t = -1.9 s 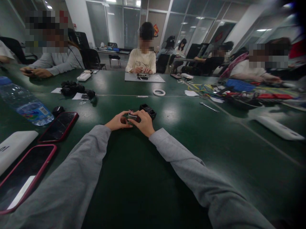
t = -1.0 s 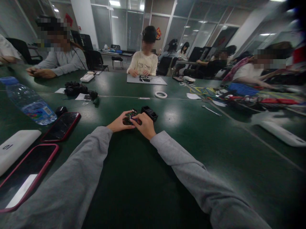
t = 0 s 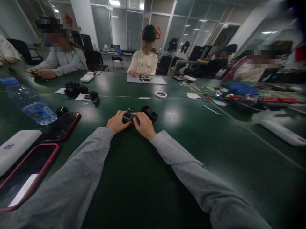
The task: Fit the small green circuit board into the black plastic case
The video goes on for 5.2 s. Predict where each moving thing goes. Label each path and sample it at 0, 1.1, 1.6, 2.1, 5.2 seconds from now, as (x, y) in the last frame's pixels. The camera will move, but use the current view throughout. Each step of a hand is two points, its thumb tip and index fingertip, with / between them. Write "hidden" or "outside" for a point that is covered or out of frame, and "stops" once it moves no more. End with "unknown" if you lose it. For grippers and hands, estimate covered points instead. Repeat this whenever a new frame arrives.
small circuit board with display: (129, 117) (132, 124) (190, 140) (290, 168) hidden
left hand: (131, 122)/(128, 112) (125, 118)/(126, 113) (125, 119)/(127, 116) stops
right hand: (134, 119)/(132, 115) (132, 129)/(133, 122) unknown

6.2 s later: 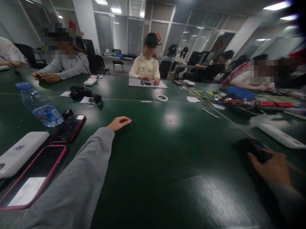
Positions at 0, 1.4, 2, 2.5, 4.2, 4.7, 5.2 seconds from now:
black plastic case with green underside: hidden (129, 122) (132, 123) (133, 126) (132, 125) (134, 124) (137, 121)
left hand: (130, 122)/(131, 121) (122, 112)/(126, 113) (127, 114)/(129, 114) (130, 118)/(132, 116) (130, 117)/(130, 115) (131, 116)/(130, 111) (136, 124)/(133, 116)

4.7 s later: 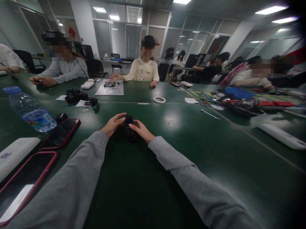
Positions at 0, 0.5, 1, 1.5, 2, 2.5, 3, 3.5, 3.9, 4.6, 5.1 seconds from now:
black plastic case with green underside: (129, 127) (133, 124) (131, 122) (131, 123) (131, 123) (136, 117) (131, 123) (133, 123) (131, 124) stops
left hand: (125, 118)/(126, 113) (131, 127)/(129, 118) (129, 125)/(127, 116) (129, 126)/(127, 117) (129, 126)/(127, 117) (122, 115)/(124, 114) (124, 117)/(124, 116) (126, 122)/(126, 118) stops
right hand: (130, 124)/(130, 121) (134, 120)/(134, 118) (131, 125)/(133, 118) (132, 126)/(133, 119) (132, 125)/(134, 119) (137, 124)/(138, 114) (134, 124)/(133, 120) (141, 119)/(139, 116) (135, 122)/(136, 120) (130, 131)/(134, 121) (130, 131)/(133, 122)

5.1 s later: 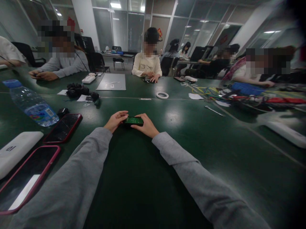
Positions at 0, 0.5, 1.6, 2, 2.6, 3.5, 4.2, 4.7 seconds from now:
right hand: (132, 127)/(135, 117) (132, 126)/(135, 117) (132, 126)/(136, 117) (132, 126)/(136, 117) (132, 126)/(136, 117) (132, 126)/(136, 116) (133, 125)/(139, 114) (134, 124)/(141, 112)

